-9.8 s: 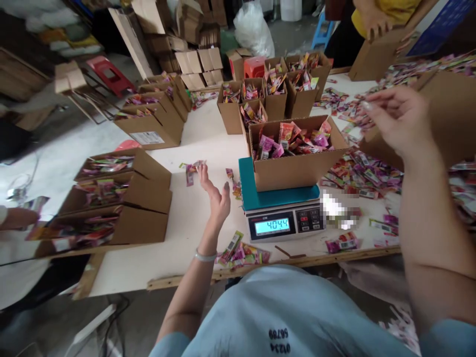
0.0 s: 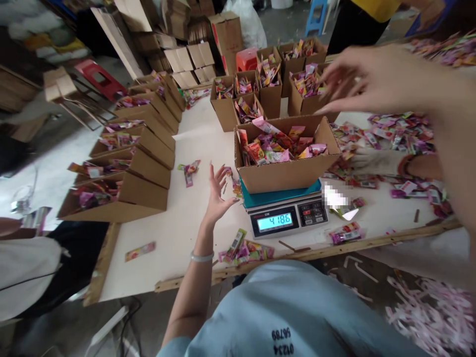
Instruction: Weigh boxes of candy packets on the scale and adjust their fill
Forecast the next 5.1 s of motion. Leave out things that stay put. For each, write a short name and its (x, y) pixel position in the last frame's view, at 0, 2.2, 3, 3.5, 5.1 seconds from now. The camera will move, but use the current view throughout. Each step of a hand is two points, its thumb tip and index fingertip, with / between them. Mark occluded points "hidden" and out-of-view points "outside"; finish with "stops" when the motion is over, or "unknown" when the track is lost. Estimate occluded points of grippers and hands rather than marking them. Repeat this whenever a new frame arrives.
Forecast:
open cardboard box of candy: (285, 155) (285, 155) (285, 155) (286, 155) (138, 193)

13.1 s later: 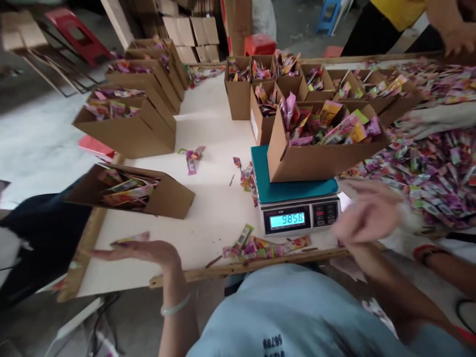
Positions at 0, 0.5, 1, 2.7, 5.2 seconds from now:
open cardboard box of candy: (326, 142) (313, 143) (341, 128) stops
left hand: (134, 239)/(89, 237) (229, 183)/(179, 165) (283, 181)/(245, 122) (271, 181)/(242, 119) (273, 143)/(238, 61)

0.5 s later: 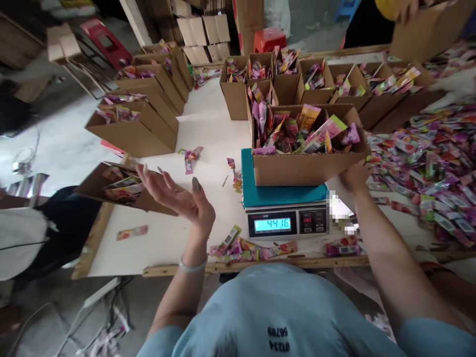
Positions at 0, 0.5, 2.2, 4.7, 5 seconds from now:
open cardboard box of candy: (306, 147) (296, 143) stops
left hand: (199, 190)/(144, 175) (257, 190)/(219, 131) (246, 189)/(220, 126) (238, 154)/(201, 73) (325, 107)/(325, 53)
right hand: (337, 165)/(347, 158) (380, 113)/(377, 93) unknown

